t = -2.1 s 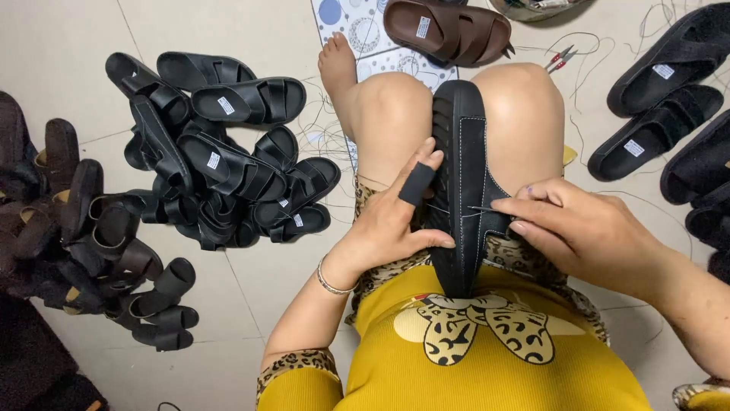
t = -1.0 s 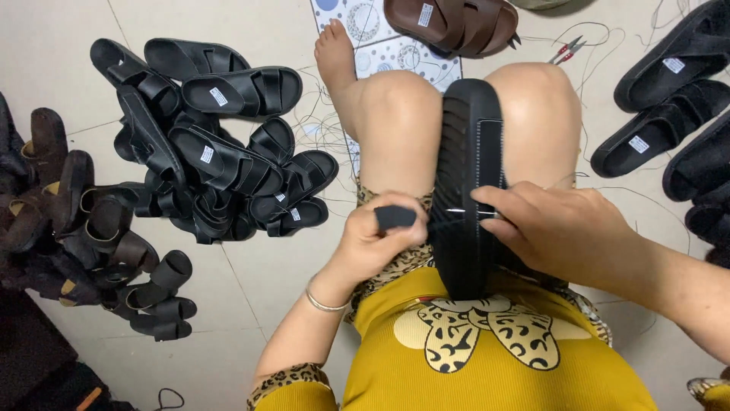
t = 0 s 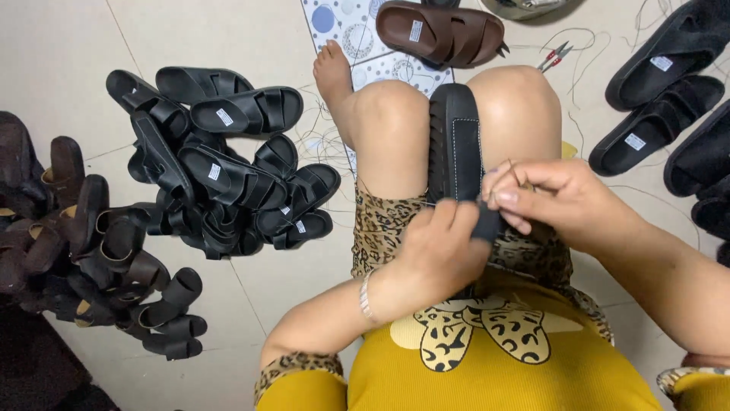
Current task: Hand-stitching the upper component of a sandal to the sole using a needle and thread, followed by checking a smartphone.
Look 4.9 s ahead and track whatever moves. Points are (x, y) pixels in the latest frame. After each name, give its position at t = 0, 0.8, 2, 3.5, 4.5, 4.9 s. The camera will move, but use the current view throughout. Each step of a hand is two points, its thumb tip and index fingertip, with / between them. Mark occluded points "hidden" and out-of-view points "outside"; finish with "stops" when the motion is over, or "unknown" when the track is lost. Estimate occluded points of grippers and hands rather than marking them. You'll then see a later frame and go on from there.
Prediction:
wooden-handled stitching awl: (527, 188) hidden hidden hidden hidden (487, 206)
thin stitching thread: (485, 203) (466, 219) (400, 180) (475, 210) (438, 208) (422, 206)
left hand: (466, 234)/(467, 248) (426, 267)/(386, 281) (321, 96)/(351, 95) (456, 236)/(432, 157) (450, 240)/(412, 144) (397, 230)/(416, 225)
right hand: (498, 197)/(494, 212) (591, 158)/(604, 126) (557, 251)/(515, 259) (616, 156)/(607, 192) (458, 209)/(467, 202) (482, 219)/(477, 182)

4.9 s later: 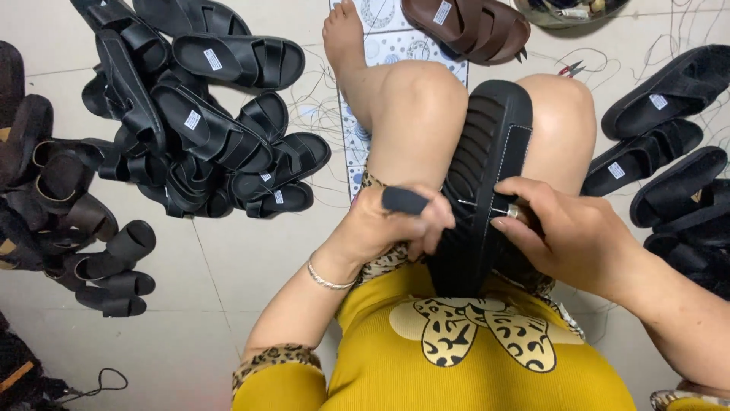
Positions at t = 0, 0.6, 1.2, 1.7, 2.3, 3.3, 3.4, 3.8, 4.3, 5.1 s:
black sandal with white stitching: (481, 188) (486, 183) (468, 185) (459, 193) (459, 193) (459, 193) (459, 193) (462, 190) (465, 187) (480, 189)
wooden-handled stitching awl: (513, 211) (570, 230) (575, 212) (537, 220) hidden hidden hidden hidden hidden (613, 235)
thin stitching thread: (462, 202) (520, 221) (516, 207) (510, 253) (501, 185) (442, 154) (439, 160) (485, 204) (494, 206) (508, 210)
left hand: (433, 223)/(448, 220) (502, 221)/(477, 256) (484, 230)/(478, 251) (503, 284)/(484, 276) (445, 206)/(451, 162) (367, 32)/(396, 44) (361, 47)/(376, 72) (464, 234)/(468, 138) (458, 230)/(460, 132) (422, 176)/(420, 151)
right hand: (504, 224)/(509, 185) (530, 239)/(533, 232) (531, 207)/(524, 209) (503, 222)/(504, 232) (581, 138)/(580, 152) (582, 171)/(578, 227) (584, 208)/(557, 225) (533, 235)/(496, 202) (526, 216)/(505, 208) (580, 256)/(558, 204)

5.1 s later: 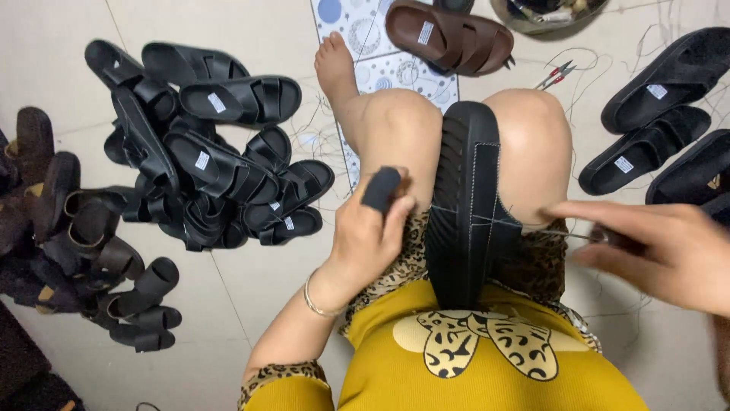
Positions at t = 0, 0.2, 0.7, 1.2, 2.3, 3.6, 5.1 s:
black sandal with white stitching: (464, 205) (473, 194) (475, 208) stops
wooden-handled stitching awl: (607, 236) (587, 216) (537, 241) hidden hidden (653, 207) (523, 237)
thin stitching thread: (496, 221) (509, 216) (466, 242) (491, 225) (477, 218) (499, 207) (486, 215)
left hand: (407, 198)/(403, 175) (469, 251)/(465, 257) (443, 281)/(443, 277) (414, 271)/(389, 275) (418, 185)/(400, 127) (416, 197)/(423, 179) (430, 187)/(441, 185)
right hand: (577, 260)/(549, 209) (544, 223)/(541, 241) (504, 251)/(480, 248) unknown

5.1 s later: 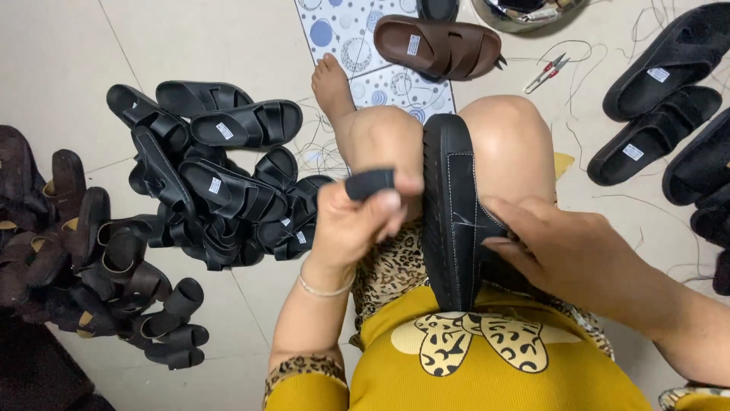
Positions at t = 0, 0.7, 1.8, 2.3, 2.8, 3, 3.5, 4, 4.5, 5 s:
black sandal with white stitching: (453, 212) (453, 212) (442, 206) (463, 197) (481, 174) (478, 170) (477, 163) (469, 156) (477, 168) (460, 233)
wooden-handled stitching awl: (513, 237) (670, 130) (457, 198) (517, 199) (517, 199) (517, 199) (517, 199) (517, 199) (517, 199) (467, 199)
thin stitching thread: (462, 220) (427, 209) hidden (526, 180) (526, 180) (526, 180) (526, 180) (526, 180) (526, 180) (433, 200)
left hand: (396, 199)/(409, 196) (279, 111)/(267, 140) (440, 233)/(420, 141) (442, 214)/(425, 140) (463, 192)/(448, 116) (463, 198)/(450, 123) (471, 200)/(446, 132) (468, 191)/(436, 136) (466, 198)/(440, 129) (429, 228)/(415, 229)
right hand: (494, 246)/(484, 211) (615, 127)/(633, 84) (461, 198)/(463, 191) unknown

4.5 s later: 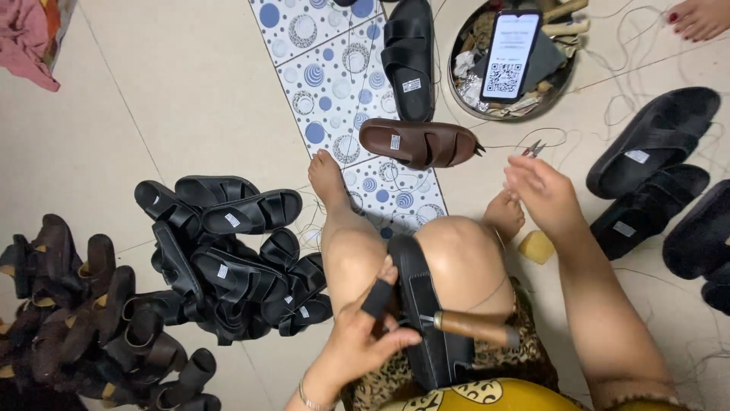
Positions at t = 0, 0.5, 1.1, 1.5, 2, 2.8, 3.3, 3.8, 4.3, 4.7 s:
black sandal with white stitching: (424, 314) (410, 378) (389, 364) (386, 370) (378, 364) (371, 366) (414, 359) (415, 344) (415, 350) (415, 350)
wooden-handled stitching awl: (470, 328) (431, 323) (467, 310) (458, 317) (442, 306) (535, 323) (489, 323) (487, 343) (484, 362) (483, 377)
thin stitching thread: (485, 299) (407, 312) (344, 317) (343, 315) (342, 328) (405, 320) (382, 311) (360, 309) (404, 354) (407, 401)
left hand: (418, 340)/(394, 270) (390, 361)/(380, 358) (374, 369)/(376, 333) (382, 356)/(371, 317) (375, 363)/(374, 341) (336, 342)/(315, 309) outside/(392, 335) (440, 387)/(415, 375) (361, 385)/(357, 355) (350, 407)/(377, 388)
right hand: (514, 173)/(512, 158) (425, 359)/(431, 341) (471, 347)/(447, 309) (452, 356)/(423, 336) (428, 338)/(421, 317) (495, 351)/(480, 323) (460, 364)/(449, 340) (438, 343)/(446, 336) (660, 259)/(648, 257) outside/(466, 394)

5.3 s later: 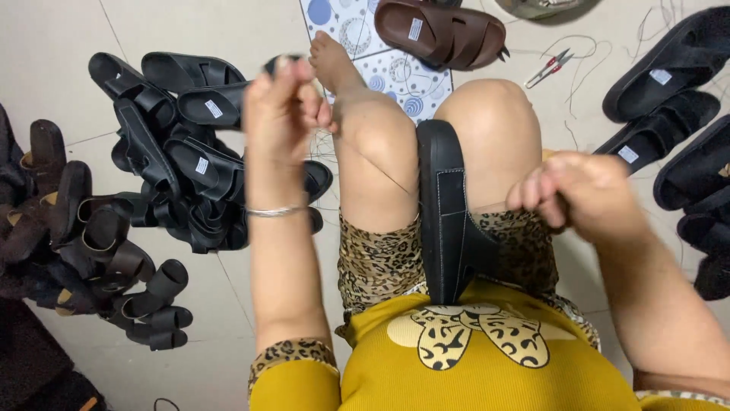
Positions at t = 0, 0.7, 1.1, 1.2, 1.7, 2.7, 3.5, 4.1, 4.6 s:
wooden-handled stitching awl: (503, 233) (497, 213) (455, 200) (465, 198) (481, 205) (520, 195) (705, 99) (531, 149) (500, 197)
thin stitching thread: (386, 174) (410, 222) (410, 222) (412, 220) (426, 208) (442, 208) (464, 196) (385, 147) (416, 194)
left hand: (277, 54)/(304, 73) (437, 244)/(418, 145) (441, 244)/(423, 138) (435, 245)/(425, 147) (425, 208)/(438, 198) (473, 245)/(451, 261) (416, 235)/(418, 242) (321, 35)/(339, 41) (425, 214)/(411, 136)
right hand: (555, 153)/(554, 181) (493, 227)/(459, 209) (455, 208)/(452, 182) (461, 209)/(456, 177) (473, 208)/(472, 182) (494, 206)/(472, 197) (597, 123)/(598, 95) (503, 161)/(517, 201) (494, 214)/(463, 195)

